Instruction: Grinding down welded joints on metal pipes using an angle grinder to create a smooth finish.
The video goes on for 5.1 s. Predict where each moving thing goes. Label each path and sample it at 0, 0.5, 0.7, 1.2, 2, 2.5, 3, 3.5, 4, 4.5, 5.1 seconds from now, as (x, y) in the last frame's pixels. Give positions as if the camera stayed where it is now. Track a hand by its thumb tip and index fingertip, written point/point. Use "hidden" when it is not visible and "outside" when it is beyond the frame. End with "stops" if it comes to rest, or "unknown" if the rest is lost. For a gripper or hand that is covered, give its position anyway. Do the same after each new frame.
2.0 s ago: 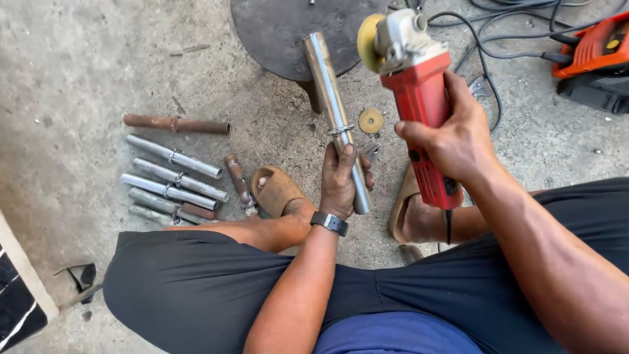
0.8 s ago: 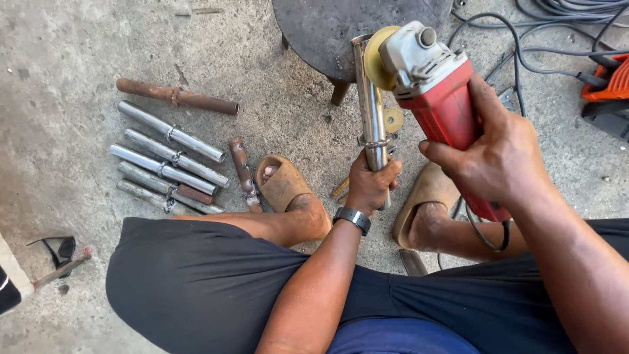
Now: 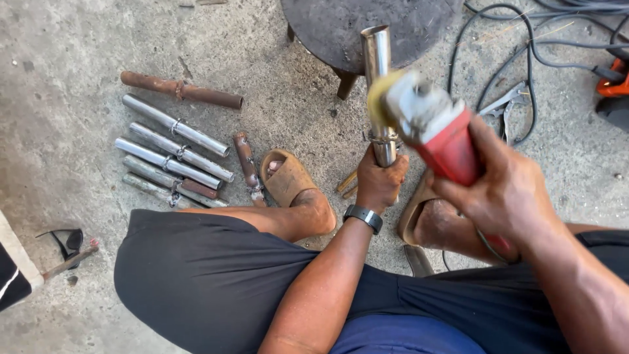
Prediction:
red angle grinder: (450, 152) (465, 160) (577, 66) (497, 62) (466, 86) (475, 88) (436, 116) (438, 104) (456, 76) (471, 12) (503, 133)
shiny steel pipe with welded ring: (382, 128) (379, 129) (363, 123) (351, 128) (351, 129) (345, 130) (346, 133) (344, 130) (346, 135) (319, 125) (343, 117)
left hand: (405, 161)/(399, 152) (399, 171)/(391, 162) (372, 171)/(355, 150) (356, 160)/(341, 164) (356, 162)/(336, 165) (351, 162)/(336, 166) (350, 165)/(337, 171) (349, 165)/(336, 173) (353, 166)/(338, 175) (321, 156)/(318, 167) (355, 147)/(350, 145)
right hand: (435, 186)/(460, 111) (453, 194)/(477, 121) (530, 103)/(612, 11) (486, 105)/(526, 20) (469, 126)/(482, 32) (477, 121)/(497, 29) (451, 145)/(452, 64) (452, 139)/(454, 59) (459, 125)/(470, 32) (474, 71)/outside (497, 177)/(518, 100)

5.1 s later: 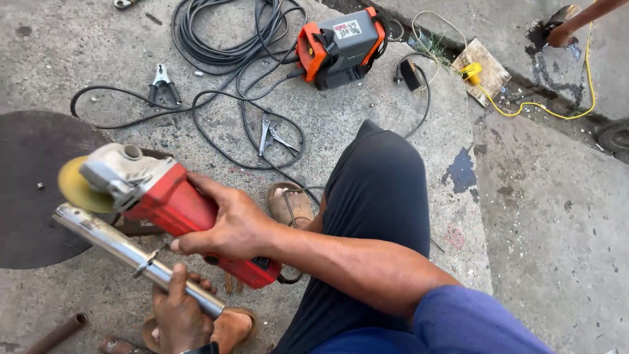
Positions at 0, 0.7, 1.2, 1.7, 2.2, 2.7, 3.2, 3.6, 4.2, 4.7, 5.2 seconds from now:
red angle grinder: (175, 208) (193, 214) (217, 243) (216, 246) (216, 247) (208, 240) (187, 221) (189, 219) (180, 219) (196, 226) (209, 245)
shiny steel pipe with welded ring: (142, 262) (160, 251) (185, 242) (187, 235) (190, 234) (189, 233) (186, 233) (190, 230) (193, 236) stops
left hand: (174, 269)/(174, 269) (204, 253)/(206, 256) (221, 241)/(215, 245) (218, 243)/(218, 244) (224, 239)/(225, 242) (221, 242)/(220, 240) (213, 240)/(213, 241) (214, 238)/(212, 243) (221, 241)/(218, 235) (224, 238)/(219, 234) (222, 238)/(222, 242)
right hand: (176, 245)/(185, 174) (188, 251)/(195, 186) (227, 271)/(211, 218) (228, 264)/(198, 214) (228, 266)/(202, 219) (225, 263)/(196, 211) (208, 251)/(177, 199) (211, 246)/(181, 195) (198, 251)/(168, 191) (215, 250)/(184, 193) (224, 265)/(197, 210)

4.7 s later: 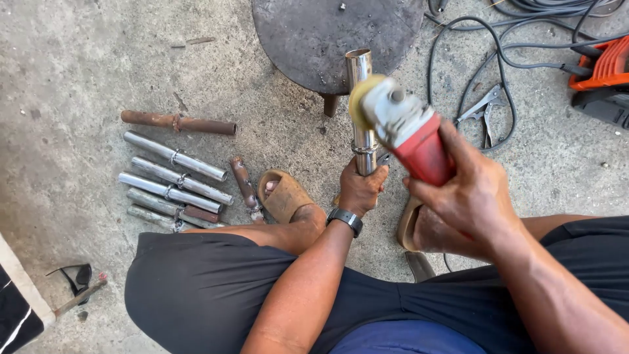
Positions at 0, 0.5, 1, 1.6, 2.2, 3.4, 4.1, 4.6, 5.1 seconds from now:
red angle grinder: (420, 151) (412, 175) (415, 174) (420, 136) (419, 158) (419, 138) (414, 173) (412, 170) (412, 183)
left hand: (386, 167)/(381, 159) (388, 167)/(382, 169) (389, 173)/(388, 173) (386, 170)/(378, 170) (384, 168)/(380, 160) (383, 169)/(376, 157) (382, 172)/(379, 170) (379, 170)/(374, 163) (379, 167)/(374, 164)
right hand: (415, 185)/(439, 115) (410, 202)/(430, 138) (410, 208)/(432, 145) (408, 175)/(434, 103) (417, 191)/(433, 125) (410, 174)/(438, 105) (412, 201)/(427, 138) (410, 200)/(430, 136) (416, 207)/(429, 146)

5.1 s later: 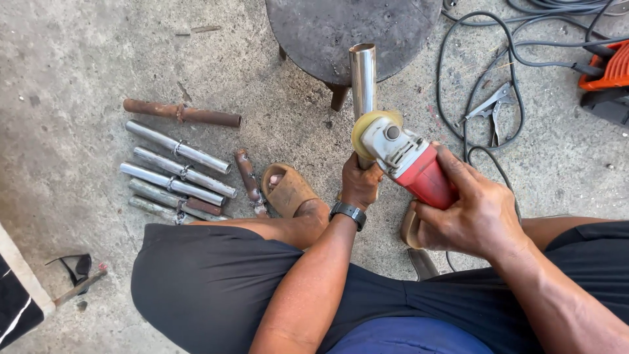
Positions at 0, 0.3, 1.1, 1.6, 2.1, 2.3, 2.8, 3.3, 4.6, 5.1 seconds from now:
red angle grinder: (424, 177) (436, 128) (428, 133) (419, 128) (448, 121) (490, 116) (463, 145) (425, 120) (453, 107) (429, 118)
shiny steel pipe with welded ring: (366, 136) (365, 136) (365, 138) (362, 136) (359, 139) (356, 132) (357, 129) (361, 129) (356, 131) (352, 137)
left hand: (388, 160)/(382, 157) (390, 163)/(381, 165) (387, 167)/(383, 164) (384, 165)/(379, 163) (386, 163)/(370, 153) (374, 162)/(375, 149) (376, 154)/(368, 140) (378, 152)/(362, 140) (374, 157)/(361, 147) (365, 164)/(354, 161)
right hand: (427, 202)/(443, 140) (423, 166)/(454, 96) (416, 172)/(447, 107) (409, 167)/(436, 96) (425, 143)/(463, 76) (458, 129)/(503, 72) (441, 178)/(482, 109) (410, 160)/(440, 86) (441, 148)/(473, 78) (446, 146)/(433, 75)

